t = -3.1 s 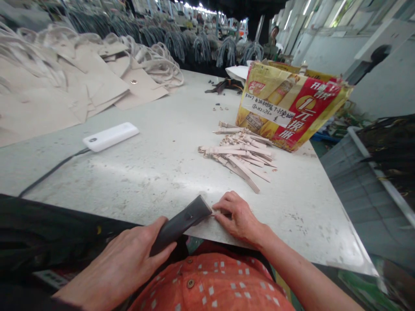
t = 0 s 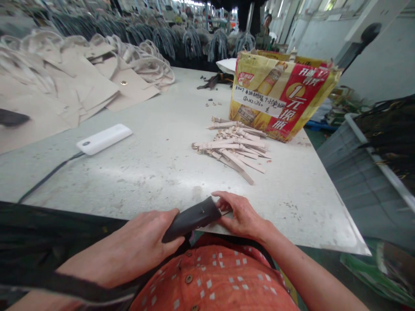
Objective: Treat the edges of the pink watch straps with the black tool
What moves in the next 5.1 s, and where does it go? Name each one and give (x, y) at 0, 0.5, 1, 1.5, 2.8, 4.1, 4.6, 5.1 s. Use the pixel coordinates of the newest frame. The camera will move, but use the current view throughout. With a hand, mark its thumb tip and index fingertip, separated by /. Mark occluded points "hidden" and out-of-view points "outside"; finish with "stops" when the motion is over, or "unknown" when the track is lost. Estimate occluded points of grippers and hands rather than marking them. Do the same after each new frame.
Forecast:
black handheld trimmer tool: (191, 219) (187, 219) (178, 218) (165, 228) (173, 211) (195, 213) (173, 207) (170, 211)
pink strap with buckle: (222, 208) (220, 209) (216, 212) (215, 225) (217, 205) (224, 214) (269, 182) (298, 179)
left hand: (179, 236)/(178, 239) (172, 240)/(172, 243) (167, 236)/(166, 237) (155, 246)/(154, 246) (167, 232)/(161, 233) (183, 232)/(180, 232) (167, 222)/(163, 224) unknown
right hand: (216, 219)/(206, 198) (213, 219)/(205, 201) (214, 218)/(207, 203) (217, 223)/(214, 226) (216, 207)/(214, 208) (220, 221)/(215, 217) (267, 186)/(267, 183) (247, 156)/(252, 151)

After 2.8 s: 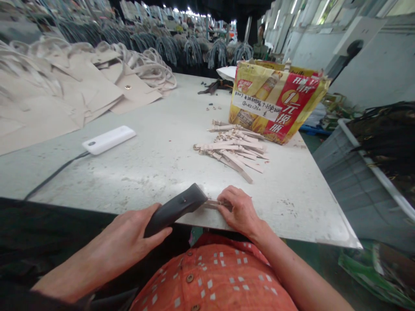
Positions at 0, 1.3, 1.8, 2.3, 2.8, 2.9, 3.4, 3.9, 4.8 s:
black handheld trimmer tool: (176, 208) (196, 211) (175, 205) (173, 209) (171, 212) (170, 212) (177, 213) (189, 211) (199, 202)
pink strap with buckle: (218, 204) (224, 212) (267, 182) (295, 179) stops
pink strap with buckle: hidden hidden hidden hidden (221, 147) (222, 148) (224, 199) (224, 202) (227, 202)
left hand: (170, 228)/(164, 229) (185, 228)/(182, 229) (170, 219)/(165, 222) unknown
right hand: (217, 206)/(215, 207) (221, 219)/(216, 215) (265, 185)/(266, 183) (246, 157)/(251, 152) (221, 149)/(224, 145) (228, 156)/(227, 154) (224, 207)/(220, 197) (219, 207)/(218, 206) (220, 206)/(218, 206)

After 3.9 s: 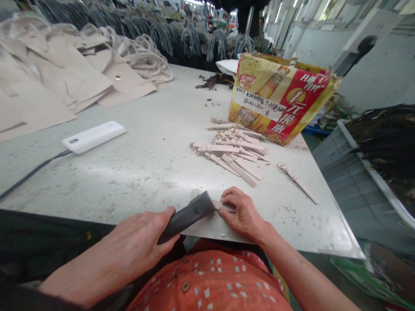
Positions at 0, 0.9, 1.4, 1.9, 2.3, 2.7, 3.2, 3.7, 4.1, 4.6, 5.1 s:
black handheld trimmer tool: (185, 217) (196, 208) (184, 212) (183, 206) (190, 211) (184, 211) (190, 210) (174, 210) (176, 216) (180, 222) (184, 218)
left hand: (176, 233)/(171, 235) (181, 223)/(178, 223) (173, 229)/(169, 227) (174, 223)/(170, 223) (177, 228)/(174, 227) (171, 227)/(167, 228) (176, 226)/(173, 223) (165, 229)/(159, 230) (165, 236)/(161, 236) (166, 240)/(164, 241) (172, 236)/(167, 237)
right hand: (217, 212)/(217, 210) (218, 211)/(216, 211) (218, 211)/(216, 211) (218, 207)/(215, 210) (217, 203)/(216, 211) (217, 202)/(216, 210) (217, 202)/(215, 210) (218, 213)/(214, 209) (213, 212)/(214, 211) (216, 210)/(215, 214) (217, 210)/(212, 210)

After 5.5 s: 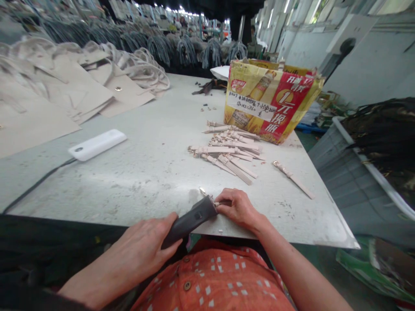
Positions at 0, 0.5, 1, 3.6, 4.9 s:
black handheld trimmer tool: (189, 221) (164, 228) (178, 226) (168, 223) (168, 227)
pink strap with buckle: (219, 203) (213, 209) (212, 211) (286, 168) (294, 177)
left hand: (175, 239)/(174, 241) (157, 243)/(153, 245) (165, 244)/(164, 244) (159, 237)/(162, 236) (163, 244)/(159, 242)
right hand: (215, 209)/(211, 209) (216, 212)/(213, 215) (212, 214)/(209, 215) (274, 164)/(272, 166) (204, 210)/(202, 206)

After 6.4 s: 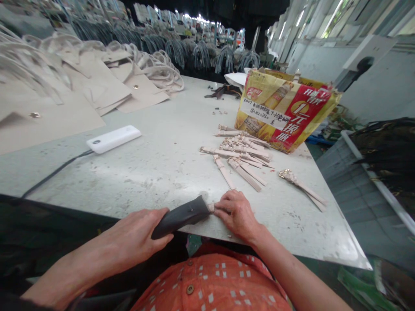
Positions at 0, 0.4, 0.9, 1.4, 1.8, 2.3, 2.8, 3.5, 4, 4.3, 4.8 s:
black handheld trimmer tool: (181, 217) (181, 216) (179, 212) (182, 209) (180, 210) (181, 208) (180, 207) (176, 207) (177, 210) (183, 209) (181, 212)
left hand: (169, 234)/(168, 234) (171, 233)/(170, 231) (167, 227)/(165, 227) (166, 223)/(167, 224) (167, 224)/(168, 222) (170, 225)/(167, 225) (168, 221)/(167, 220) (162, 225)/(164, 215) (160, 223)/(166, 220) (165, 220)/(169, 217) (167, 225)/(169, 221)
right hand: (211, 211)/(210, 212) (214, 208)/(212, 212) (213, 202)/(212, 207) (213, 207)/(213, 212) (215, 198)/(215, 205) (216, 195)/(215, 206) (218, 214)/(211, 210) (217, 210)/(214, 209) (216, 212)/(213, 209) (215, 212)/(213, 210) (221, 212)/(212, 210)

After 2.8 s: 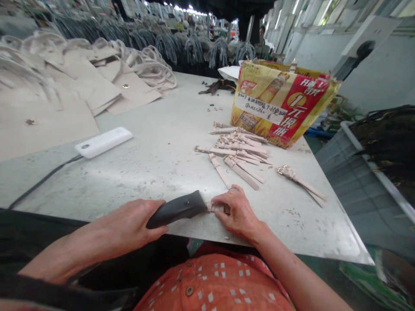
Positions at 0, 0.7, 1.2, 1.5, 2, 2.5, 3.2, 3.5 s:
black handheld trimmer tool: (177, 209) (173, 210) (174, 213) (180, 211) (178, 215) (184, 226) (192, 224) (199, 213)
pink strap with buckle: (215, 207) (214, 206) (215, 207) (216, 207) (215, 206) (217, 206) (221, 206) (224, 204)
left hand: (164, 225)/(164, 223) (158, 229)/(161, 218) (156, 227)/(163, 223) (161, 224)/(166, 220) (163, 229)/(166, 224) (166, 243)/(165, 244) (163, 245)/(174, 237) (176, 229)/(184, 223)
right hand: (216, 214)/(209, 211) (215, 210)/(212, 209) (214, 212)/(211, 209) (213, 213)/(211, 210) (220, 212)/(210, 210) (220, 212)/(213, 205) (222, 214)/(219, 207) (224, 212)/(221, 207)

